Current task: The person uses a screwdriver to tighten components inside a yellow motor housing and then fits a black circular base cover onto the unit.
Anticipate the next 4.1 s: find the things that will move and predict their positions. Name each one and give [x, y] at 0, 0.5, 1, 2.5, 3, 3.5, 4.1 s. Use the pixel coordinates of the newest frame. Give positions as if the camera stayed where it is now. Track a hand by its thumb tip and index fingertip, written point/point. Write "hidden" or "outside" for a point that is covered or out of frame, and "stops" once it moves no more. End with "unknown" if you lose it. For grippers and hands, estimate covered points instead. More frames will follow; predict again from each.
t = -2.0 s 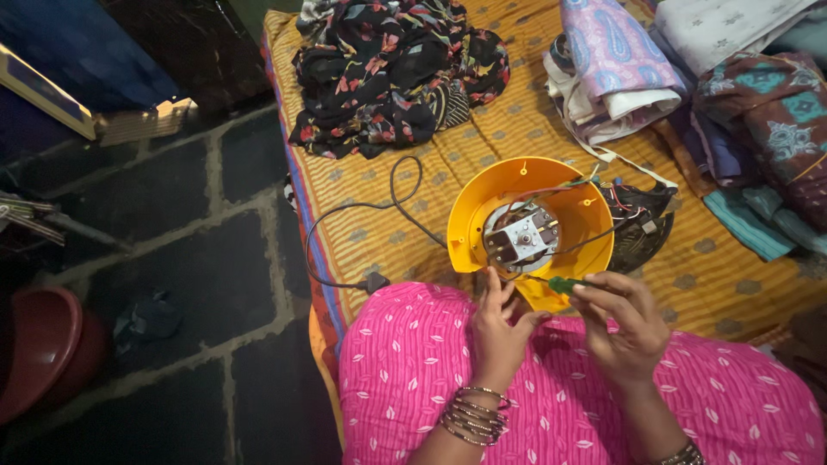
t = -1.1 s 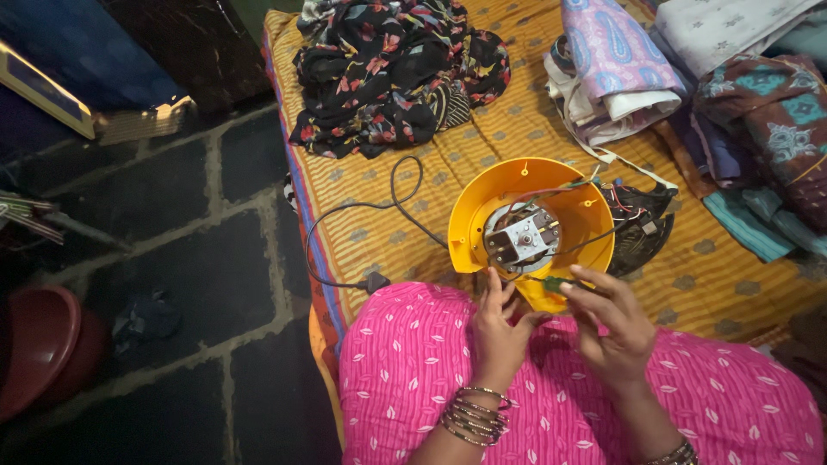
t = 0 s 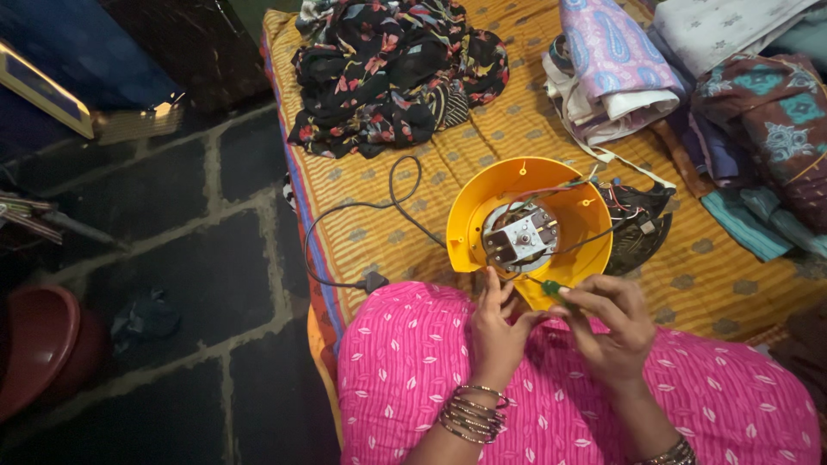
green-handled screwdriver: [550, 288] [548, 284] [558, 283] [618, 238] [603, 223] [594, 211] [588, 207]
right hand: [559, 302]/[567, 287] [556, 305]/[560, 286] [573, 296]/[575, 285] [651, 259]/[669, 256] [632, 239]/[645, 239] [619, 224]/[621, 219] [611, 220]/[615, 209]

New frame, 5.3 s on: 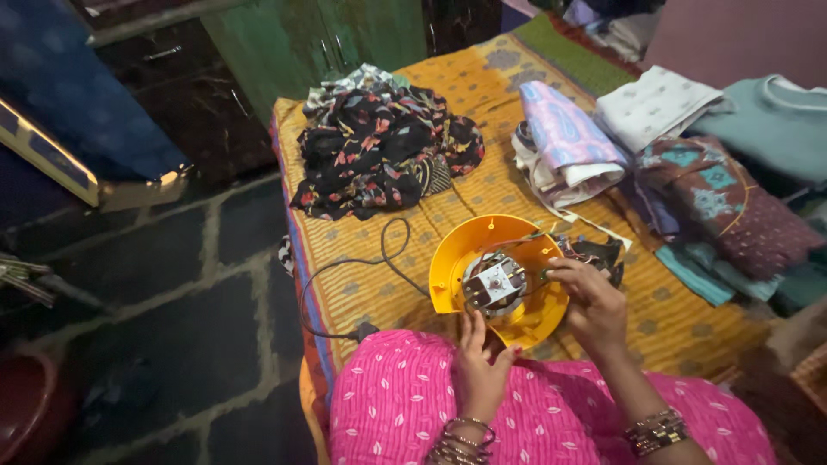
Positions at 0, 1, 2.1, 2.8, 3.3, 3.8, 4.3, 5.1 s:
yellow motor housing: [499, 282] [515, 261] [513, 282] [512, 278] [511, 281] stops
green-handled screwdriver: [548, 274] [564, 238] [566, 269] [569, 265] [561, 267] [559, 264] [560, 260] [557, 270]
left hand: [516, 348]/[479, 310] [491, 163]/[436, 151] [483, 240]/[480, 220] [475, 236]/[469, 213] [472, 237]/[465, 217] stops
right hand: [572, 292]/[553, 273] [586, 238]/[574, 222] [567, 280]/[593, 265] [586, 279]/[592, 259] [592, 289]/[573, 267] [567, 288]/[566, 274] [592, 279]/[580, 262] [587, 291]/[581, 279]

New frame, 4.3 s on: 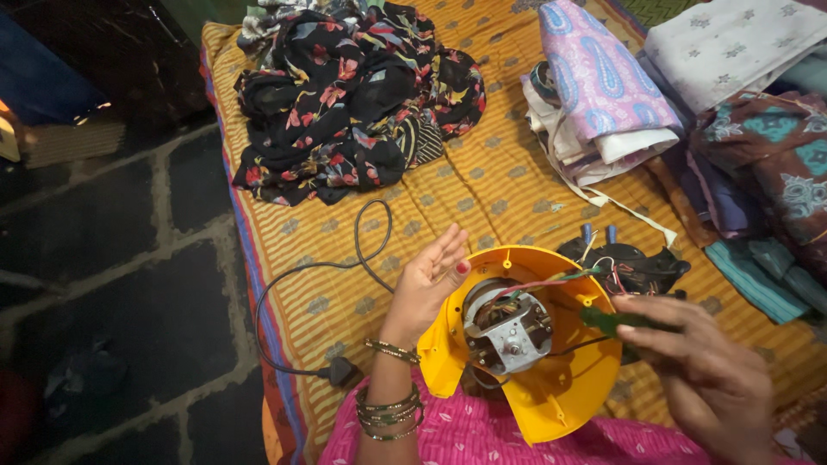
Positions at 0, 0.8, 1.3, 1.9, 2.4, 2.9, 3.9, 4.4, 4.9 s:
right hand: [644, 351]/[630, 333] [633, 365]/[630, 355] [618, 372]/[633, 342] [644, 358]/[631, 344] [651, 360]/[625, 338] [629, 355]/[647, 336] [649, 357]/[633, 338] [626, 358]/[642, 333] [635, 352]/[639, 334]

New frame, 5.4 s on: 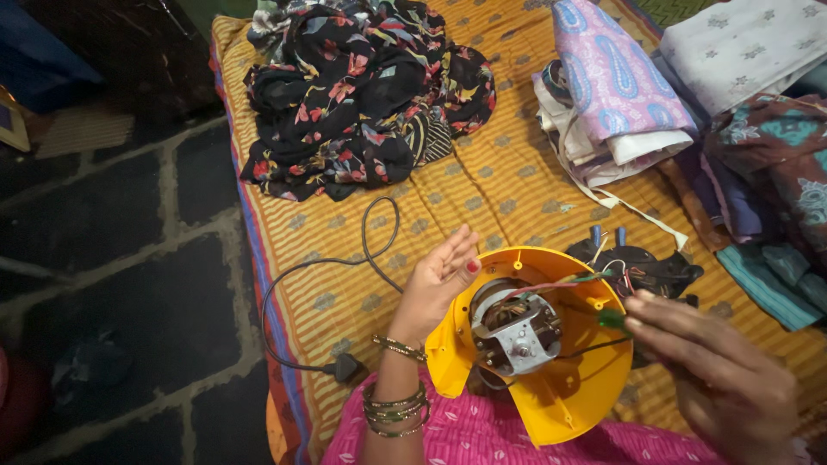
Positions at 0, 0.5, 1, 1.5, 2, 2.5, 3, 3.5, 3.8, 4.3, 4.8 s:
green-handled screwdriver: [610, 319] [596, 322] [603, 325] [606, 323] [608, 322] [595, 326] [602, 323] [597, 326] [602, 322] [599, 322] [596, 321]
right hand: [658, 344]/[632, 326] [623, 344]/[616, 326] [622, 345]/[639, 327] [639, 352]/[638, 327] [639, 351]/[636, 328] [639, 355]/[616, 333] [615, 351]/[621, 326] [622, 350]/[628, 334] [615, 339]/[644, 323] [635, 348]/[619, 323] [606, 341]/[620, 313]

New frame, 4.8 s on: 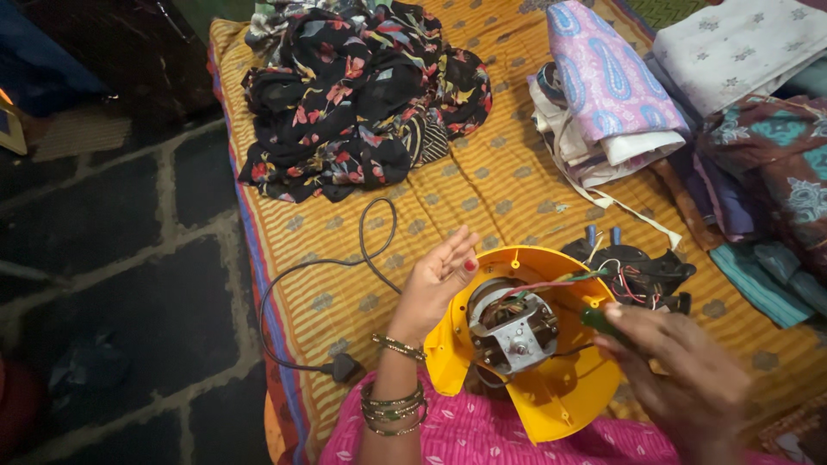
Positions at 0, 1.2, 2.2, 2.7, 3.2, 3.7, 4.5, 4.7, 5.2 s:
green-handled screwdriver: [596, 320] [591, 324] [594, 325] [596, 326] [598, 326] [595, 327] [709, 336] [675, 339] [578, 319]
left hand: [473, 262]/[463, 229] [476, 264]/[466, 231] [475, 265]/[465, 230] [476, 264]/[466, 231] [476, 266]/[465, 232] [479, 264]/[471, 231] [487, 261]/[486, 227] [503, 270]/[501, 239] [509, 277]/[507, 242]
right hand: [606, 341]/[620, 313] [621, 345]/[605, 319] [619, 352]/[615, 332] [608, 345]/[637, 334] [610, 349]/[621, 323] [615, 346]/[619, 338] [625, 342]/[632, 319] [622, 351]/[632, 327] [619, 361]/[631, 329]

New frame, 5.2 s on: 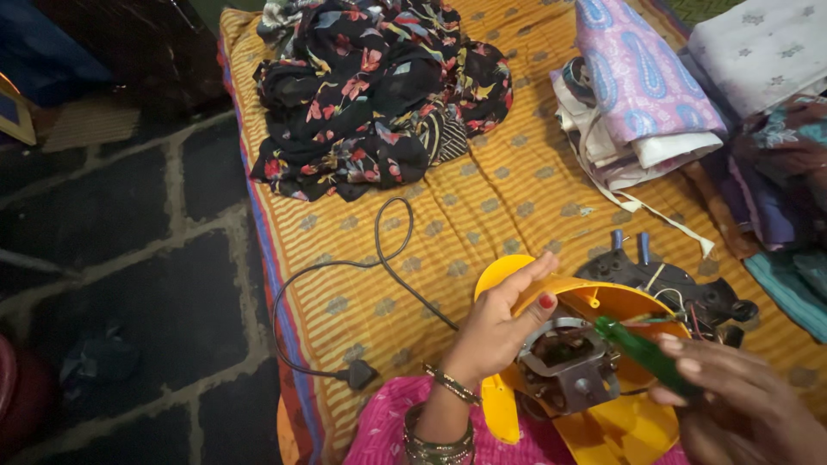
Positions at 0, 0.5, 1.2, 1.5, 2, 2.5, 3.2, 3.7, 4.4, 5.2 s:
green-handled screwdriver: [624, 341] [609, 341] [605, 339] [600, 340] [601, 340] [606, 339] [596, 342] stops
left hand: [555, 297]/[547, 255] [554, 297]/[546, 254] [555, 297]/[546, 256] [554, 295]/[545, 254] [554, 296]/[546, 254] [542, 284]/[544, 255] stops
right hand: [669, 388]/[690, 358] [658, 391]/[655, 364] [641, 394]/[649, 365] [646, 409]/[636, 376] [654, 402]/[644, 373] [663, 398]/[656, 366] [638, 404]/[632, 382] [633, 390]/[643, 377] [658, 387]/[644, 369] [635, 394]/[636, 373]

